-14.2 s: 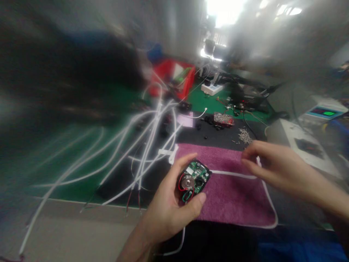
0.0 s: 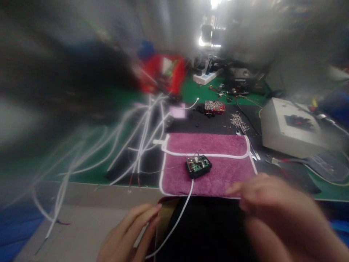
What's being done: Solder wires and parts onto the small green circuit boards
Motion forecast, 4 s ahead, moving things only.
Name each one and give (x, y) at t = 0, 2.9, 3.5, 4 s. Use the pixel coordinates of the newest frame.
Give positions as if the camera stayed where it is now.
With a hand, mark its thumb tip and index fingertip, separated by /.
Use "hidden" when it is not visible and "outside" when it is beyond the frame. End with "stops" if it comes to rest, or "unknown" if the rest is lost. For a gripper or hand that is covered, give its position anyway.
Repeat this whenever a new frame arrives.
thin silver solder wire: (150, 172) (177, 174) (188, 166) (187, 167)
left hand: (153, 224)/(159, 209) (169, 174)/(173, 173) (174, 171)/(181, 165) (178, 162)/(185, 165)

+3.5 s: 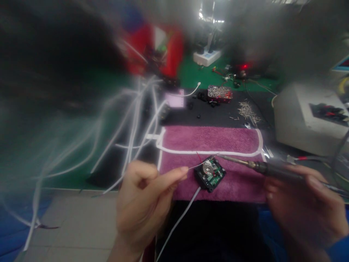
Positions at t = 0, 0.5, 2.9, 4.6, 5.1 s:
black-handled soldering iron: (274, 172) (271, 179) (271, 175) (276, 170) (279, 169)
thin silver solder wire: (189, 169) (189, 170) (192, 167) hidden (139, 180)
left hand: (172, 175)/(181, 170) (177, 165)/(186, 169) (181, 166)/(189, 164) unknown
right hand: (312, 182)/(293, 168) (307, 185)/(285, 175) (297, 181)/(281, 172) (307, 180)/(286, 168) (310, 180)/(290, 169)

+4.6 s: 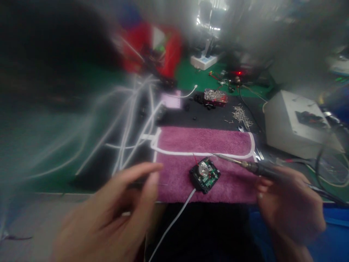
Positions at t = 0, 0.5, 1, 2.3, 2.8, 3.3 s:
black-handled soldering iron: (267, 172) (270, 171) (263, 180) hidden (268, 165) (254, 146)

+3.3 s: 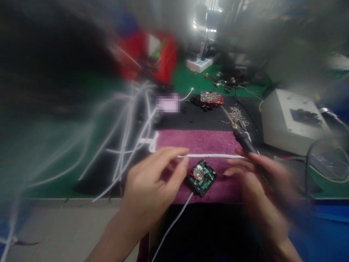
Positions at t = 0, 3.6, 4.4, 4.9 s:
black-handled soldering iron: (248, 146) (222, 144) (220, 155) (221, 159)
left hand: (181, 166)/(187, 158) (174, 174)/(185, 171) (194, 194)/(193, 184) (190, 195)/(192, 191)
right hand: (256, 176)/(259, 156) (222, 184)/(223, 158) (206, 198)/(215, 164) (204, 197)/(215, 166)

